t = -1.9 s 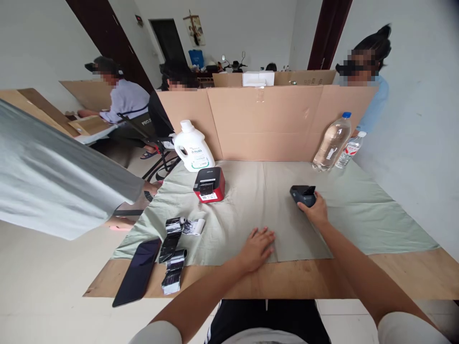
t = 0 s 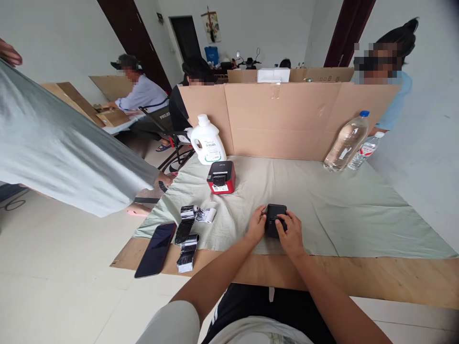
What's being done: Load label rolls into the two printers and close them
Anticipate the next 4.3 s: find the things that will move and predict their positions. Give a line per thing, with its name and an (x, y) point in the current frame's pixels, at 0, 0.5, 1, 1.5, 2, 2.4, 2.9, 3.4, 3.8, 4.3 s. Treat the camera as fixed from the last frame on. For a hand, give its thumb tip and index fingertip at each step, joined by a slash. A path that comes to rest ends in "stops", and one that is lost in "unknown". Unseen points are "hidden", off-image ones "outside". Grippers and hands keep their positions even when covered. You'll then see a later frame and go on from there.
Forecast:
white label roll: (206, 215) (206, 215) (206, 215) (206, 215) (206, 215) (206, 215) (206, 215) (206, 215) (206, 215) (223, 210)
thin label roll with dark tail: hidden hidden hidden hidden hidden hidden hidden (264, 215) (218, 255) (223, 241)
left hand: (265, 215)/(266, 205) (267, 218)/(271, 202) (265, 217)/(275, 203) (266, 216)/(274, 200) (273, 201)/(273, 197) (277, 211)/(280, 212) (279, 216)/(280, 209) (266, 213)/(267, 206) (221, 234)/(223, 228) (227, 213)/(227, 202)
right hand: (278, 221)/(278, 217) (276, 222)/(280, 213) (275, 223)/(283, 209) (276, 225)/(275, 220) (279, 218)/(286, 203) (289, 218)/(288, 210) (293, 219)/(288, 211) (290, 219)/(286, 210) (288, 220)/(286, 210) (287, 220)/(285, 210)

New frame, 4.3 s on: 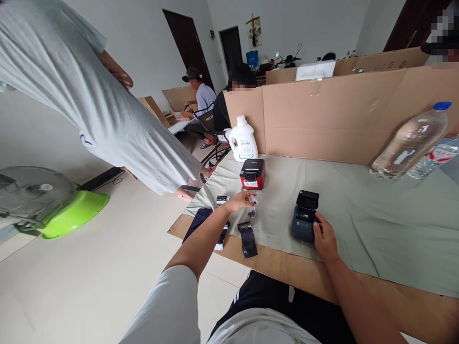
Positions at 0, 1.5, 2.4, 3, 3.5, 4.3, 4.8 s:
white label roll: (252, 203) (308, 216) (306, 217) hidden hidden hidden hidden
left hand: (255, 206)/(257, 196) (305, 216)/(304, 213) (303, 200)/(306, 193) (301, 227)/(306, 215) (298, 228)/(304, 216) (294, 220)/(295, 212) (291, 219)/(294, 212)
right hand: (316, 223)/(315, 213) (312, 227)/(308, 224) (310, 228)/(308, 224) (306, 229)/(310, 217) (305, 231)/(310, 219) (301, 238)/(295, 204) (291, 225)/(295, 206)

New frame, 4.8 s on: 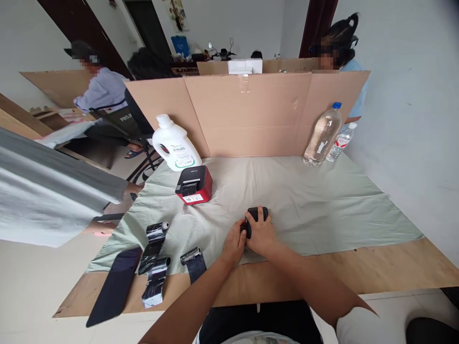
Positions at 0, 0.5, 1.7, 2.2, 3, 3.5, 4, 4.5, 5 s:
small black portable printer: (255, 220) (299, 185) (315, 183) stops
red and black label printer: (194, 184) (194, 184) (193, 186) (212, 187) (263, 218) stops
left hand: (243, 230)/(246, 221) (262, 254)/(266, 235) (171, 189)/(175, 187) (196, 192)/(202, 187) (246, 217)/(242, 206) (248, 224)/(254, 208) (249, 222)/(252, 202) (254, 207)/(259, 203) (264, 218)/(263, 213)
right hand: (245, 236)/(246, 214) (293, 196)/(296, 178) (203, 198)/(213, 184) (221, 209)/(225, 191) (280, 226)/(280, 214) (268, 234)/(271, 221) (268, 234)/(282, 216) (281, 232)/(283, 215) (283, 227)/(283, 216)

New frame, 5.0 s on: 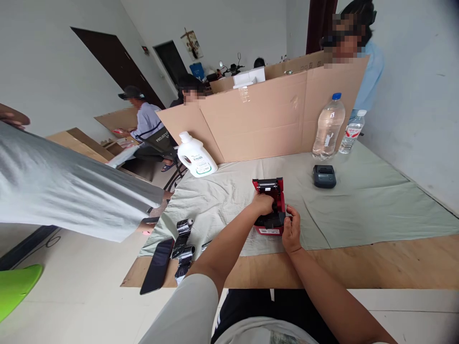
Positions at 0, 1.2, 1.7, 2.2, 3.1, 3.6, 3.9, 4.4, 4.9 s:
label roll with black tail: (184, 232) (184, 232) (188, 232) (223, 217) (268, 209) (271, 208) (271, 209) (267, 213) (266, 212)
left hand: (272, 212)/(271, 207) (198, 221)/(202, 212) (187, 226)/(191, 217) (235, 225)/(236, 213) (271, 214)/(275, 204) (272, 211)/(275, 200) (272, 210)/(274, 203) (273, 207)/(275, 204) (270, 204)/(274, 205)

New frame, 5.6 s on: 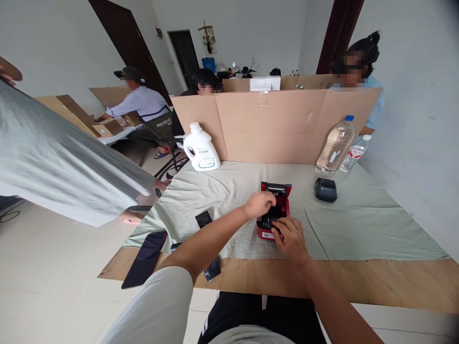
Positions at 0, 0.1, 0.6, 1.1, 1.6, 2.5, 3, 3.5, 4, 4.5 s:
small black portable printer: (326, 189) (326, 189) (326, 189) (326, 189) (326, 189) (326, 189) (322, 185) (311, 192) (270, 219) (267, 221)
red and black label printer: (273, 212) (273, 213) (275, 215) (274, 213) (275, 215) (220, 188) stops
left hand: (268, 201)/(276, 204) (266, 192)/(274, 190) (265, 211)/(271, 204) (271, 227)/(272, 212) (269, 224)/(265, 209) (212, 187)/(211, 181) (266, 233)/(270, 218) (279, 260)/(284, 243) (262, 228)/(263, 218) (260, 229)/(259, 218)
right hand: (275, 228)/(273, 224) (274, 229)/(273, 224) (273, 232)/(272, 226) (268, 230)/(276, 211) (273, 233)/(285, 214) (220, 200)/(226, 182) (307, 188)/(324, 179) (304, 199)/(325, 189) (263, 228)/(283, 214) (274, 223)/(275, 219)

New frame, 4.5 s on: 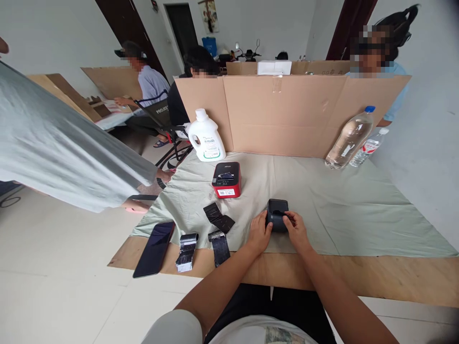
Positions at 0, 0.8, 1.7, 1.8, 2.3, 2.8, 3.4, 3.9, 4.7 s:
left hand: (271, 223)/(269, 212) (268, 210)/(269, 199) (267, 212)/(270, 200) (266, 211)/(269, 201) (272, 206)/(277, 197) (279, 210)/(280, 209) (278, 211)/(281, 200) unknown
right hand: (286, 217)/(285, 213) (281, 217)/(286, 202) (281, 216)/(287, 203) (281, 216)/(288, 203) (286, 216)/(285, 205) stops

